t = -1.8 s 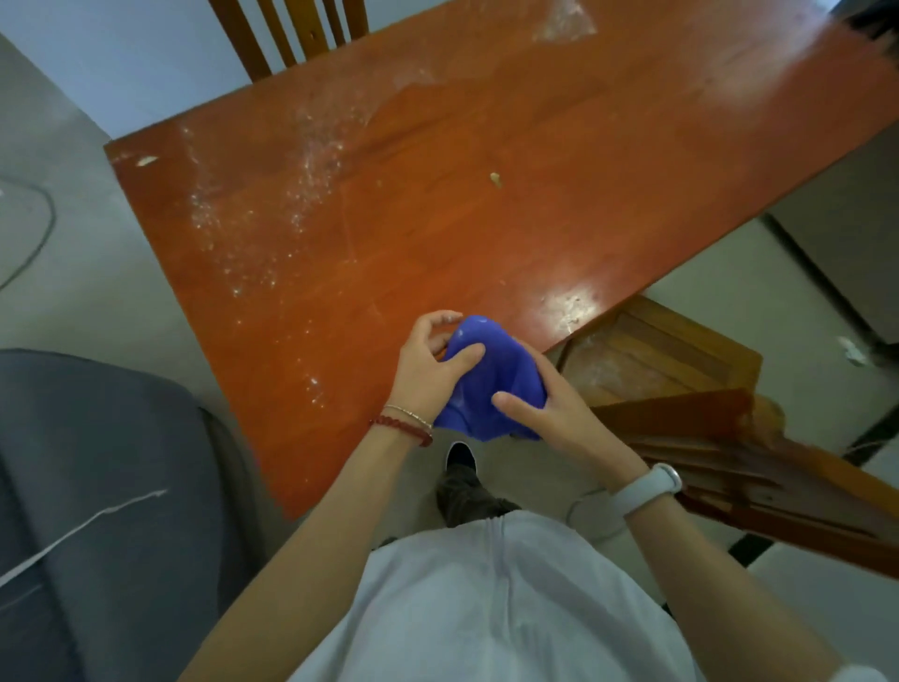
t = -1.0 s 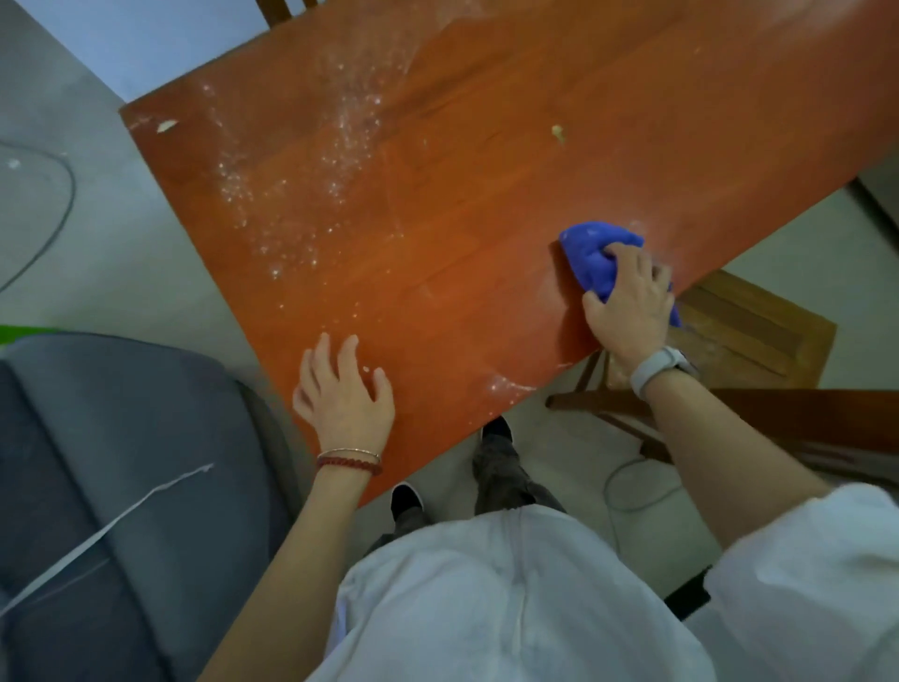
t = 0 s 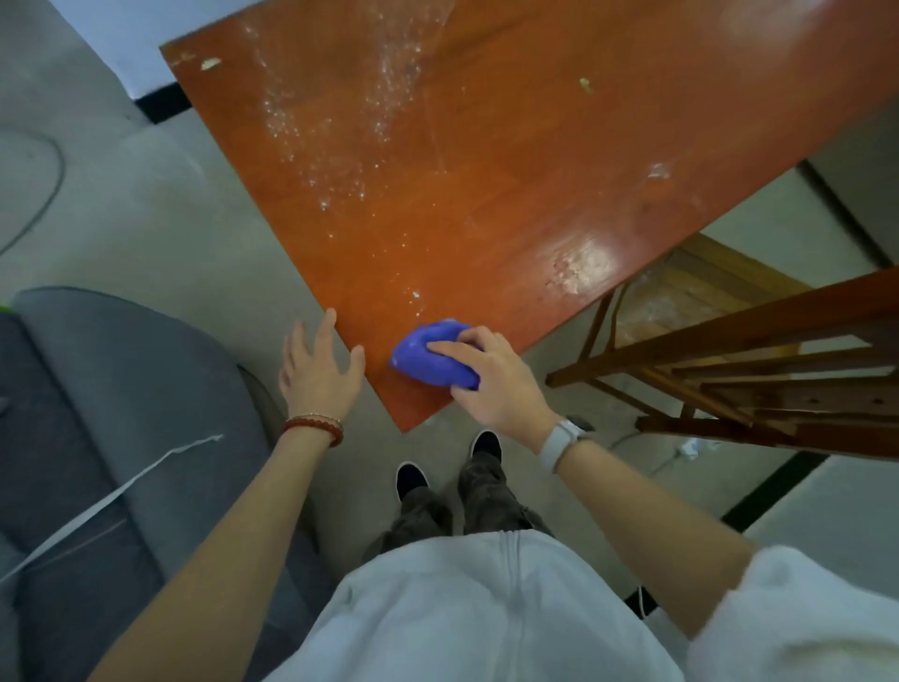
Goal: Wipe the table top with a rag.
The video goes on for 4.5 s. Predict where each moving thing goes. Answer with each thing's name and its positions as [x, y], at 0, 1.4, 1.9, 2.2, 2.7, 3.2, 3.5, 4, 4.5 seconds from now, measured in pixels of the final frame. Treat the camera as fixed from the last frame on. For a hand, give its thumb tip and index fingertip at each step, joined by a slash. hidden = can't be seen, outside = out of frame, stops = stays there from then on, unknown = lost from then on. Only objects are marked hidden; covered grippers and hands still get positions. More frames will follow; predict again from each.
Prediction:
blue rag: [434, 356] [594, 172] [421, 279] [432, 307] [467, 315] [430, 358] [334, 308] [411, 273] [388, 193]
left hand: [357, 344]/[328, 309] [484, 268]/[466, 250] [344, 268]/[329, 242] [335, 290]/[319, 249] [335, 292]/[319, 249] [314, 290]/[322, 250] [281, 260]/[305, 237] [248, 170]/[261, 141] [214, 81]/[221, 52]
right hand: [454, 383]/[433, 342] [588, 196]/[594, 165] [426, 313]/[412, 280] [446, 327]/[438, 294] [457, 343]/[468, 314] [411, 373]/[448, 349] [304, 327]/[342, 298] [377, 270]/[426, 266] [363, 198]/[407, 189]

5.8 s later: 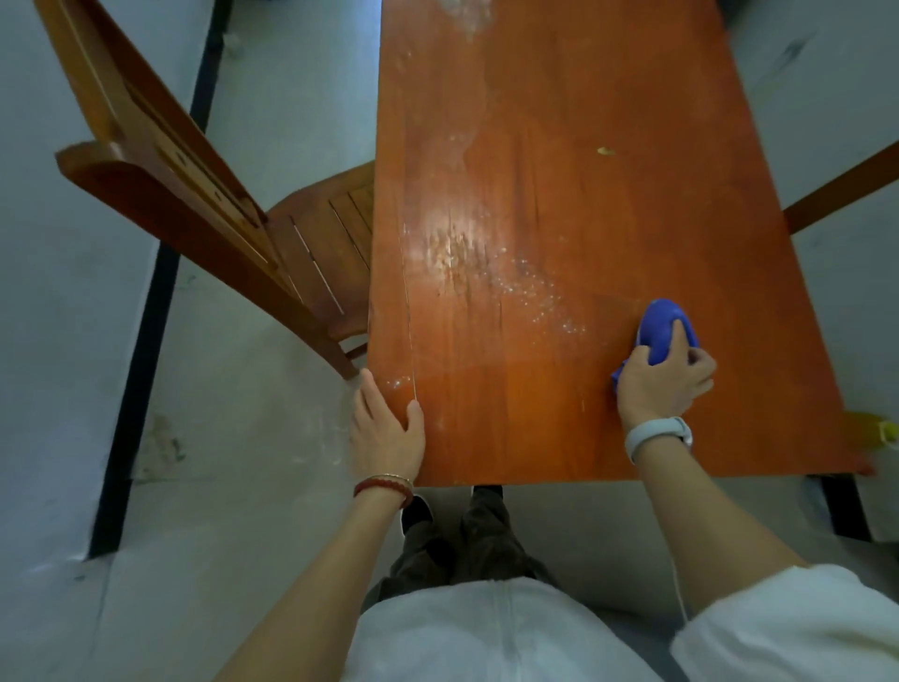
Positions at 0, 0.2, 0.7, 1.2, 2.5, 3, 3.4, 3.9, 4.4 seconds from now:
blue rag: [662, 330] [622, 302] [640, 283] [477, 294] [371, 503] [637, 384] [528, 441] [465, 439] [464, 429]
left hand: [413, 396]/[360, 366] [414, 395]/[360, 367] [406, 393]/[360, 365] [396, 393]/[362, 368] [310, 452]/[319, 440] [414, 421]/[366, 389] [399, 421]/[364, 387] [381, 418]/[365, 387] [360, 407]/[371, 395]
right hand: [646, 348]/[680, 321] [600, 325]/[625, 292] [630, 305]/[651, 270] [483, 313]/[479, 272] [388, 519]/[358, 496] [651, 394]/[643, 380] [560, 439]/[548, 404] [432, 490]/[468, 417] [484, 444]/[489, 382]

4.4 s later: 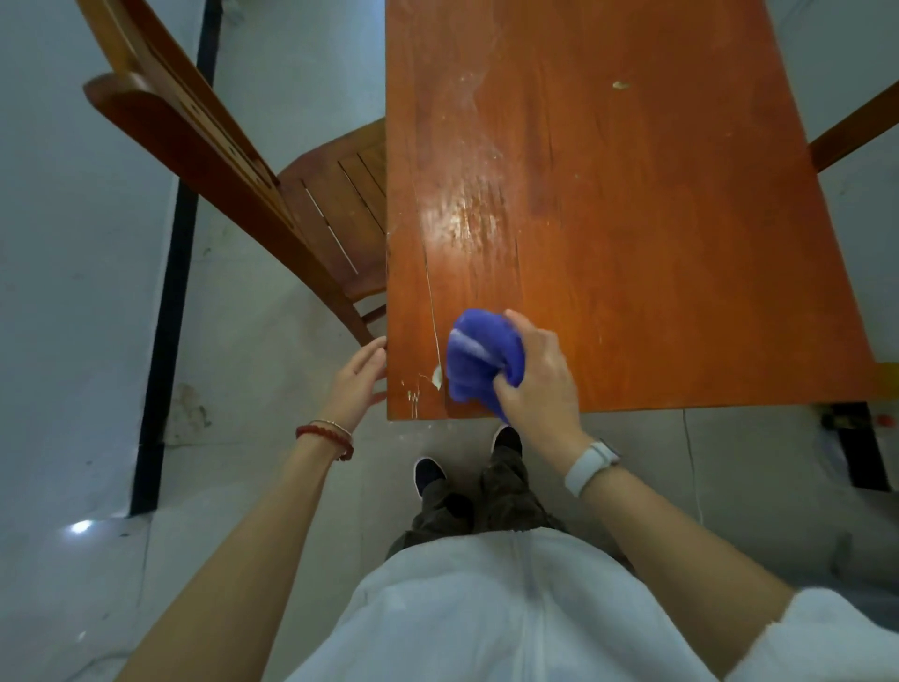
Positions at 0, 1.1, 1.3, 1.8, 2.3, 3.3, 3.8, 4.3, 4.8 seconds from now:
blue rag: [483, 359] [310, 411] [294, 391] [311, 354] [392, 291] [560, 95] [438, 167] [387, 328] [469, 244]
left hand: [382, 341]/[392, 333] [313, 406]/[298, 399] [286, 381]/[263, 385] [350, 403]/[335, 358] [380, 289]/[369, 279] [414, 167]/[384, 157] [342, 196]/[347, 201] [326, 320]/[330, 313] [366, 284]/[355, 273]
right hand: [503, 372]/[506, 311] [337, 403]/[311, 364] [323, 378]/[326, 367] [311, 316]/[303, 321] [390, 242]/[406, 211] [547, 114]/[568, 80] [433, 161]/[428, 135] [396, 340]/[383, 324] [466, 233]/[458, 228]

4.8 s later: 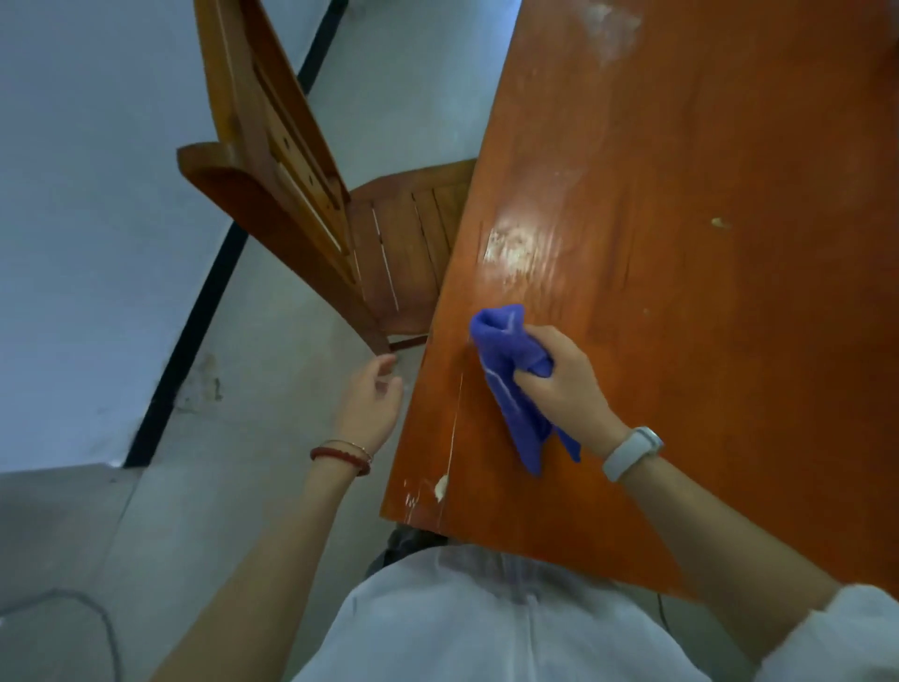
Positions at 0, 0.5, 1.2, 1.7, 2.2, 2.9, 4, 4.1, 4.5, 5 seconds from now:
blue rag: [514, 368] [499, 294] [563, 139] [491, 173] [416, 267] [507, 328] [410, 442] [456, 402] [574, 274] [659, 77]
left hand: [399, 370]/[392, 350] [463, 300]/[434, 277] [475, 245]/[451, 229] [472, 259]/[453, 252] [387, 229]/[385, 222] [437, 265]/[431, 240] [454, 304]/[447, 256] [455, 305]/[446, 257] [479, 244]/[468, 213] [510, 119]/[492, 96]
right hand: [514, 360]/[508, 345] [515, 308]/[506, 278] [556, 155]/[576, 121] [501, 205]/[495, 168] [424, 277]/[416, 256] [518, 333]/[513, 306] [417, 438]/[406, 432] [472, 397]/[451, 380] [582, 269]/[571, 244] [664, 72]/[680, 54]

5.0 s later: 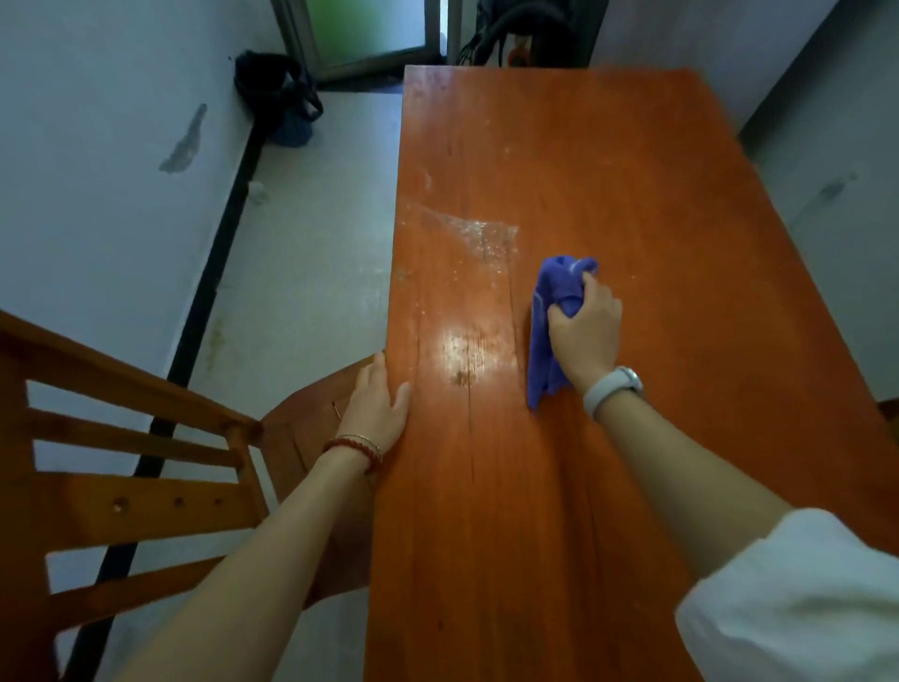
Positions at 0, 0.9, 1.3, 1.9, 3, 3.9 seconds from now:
blue rag: [556, 307] [439, 238] [494, 197] [459, 165] [368, 478] outside
left hand: [408, 377]/[382, 348] [399, 326]/[390, 298] [400, 325]/[391, 298] [395, 282]/[393, 254] [342, 388]/[349, 376] outside
right hand: [560, 305]/[570, 280] [447, 234]/[432, 211] [481, 212]/[504, 189] [456, 178]/[463, 166] [402, 494]/[373, 477] outside

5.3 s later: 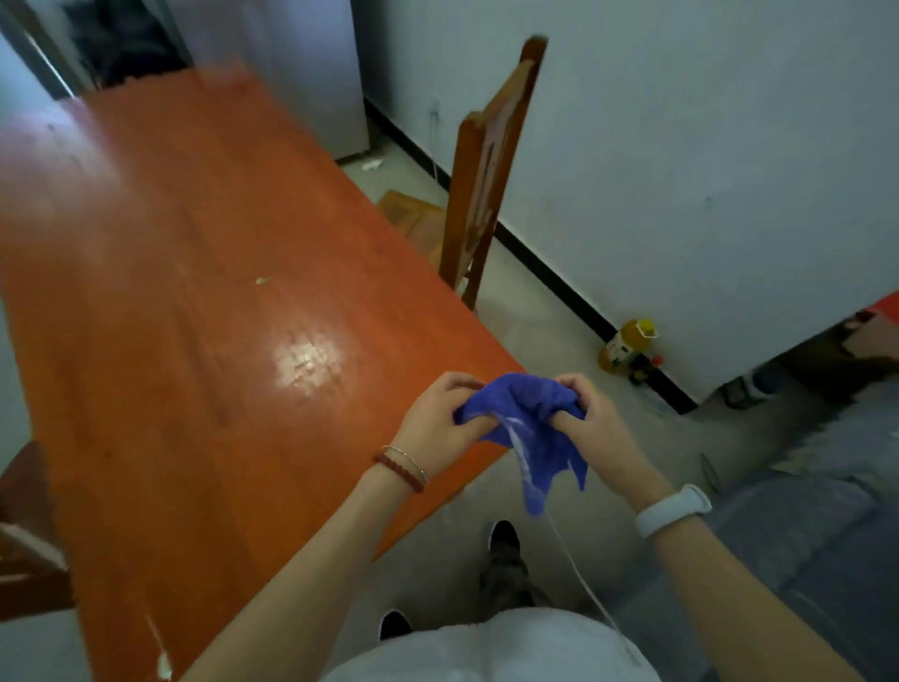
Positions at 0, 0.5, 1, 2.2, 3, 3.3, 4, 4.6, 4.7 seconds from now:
blue rag: [531, 425] [608, 239] [525, 137] [113, 102] [47, 147] [113, 106] [221, 52] [162, 51] [127, 69]
left hand: [495, 414]/[488, 407] [581, 233]/[583, 232] [498, 107]/[523, 116] [108, 167]/[89, 175] [78, 208]/[47, 212] [78, 208]/[49, 215] [205, 126]/[188, 125] [147, 115]/[125, 116] [135, 125]/[117, 127]
right hand: [544, 412]/[541, 396] [615, 240]/[613, 219] [518, 139]/[507, 94] [124, 99]/[93, 78] [59, 163]/[51, 161] [117, 120]/[102, 107] [233, 71]/[216, 56] [183, 74]/[166, 58] [153, 91]/[135, 82]

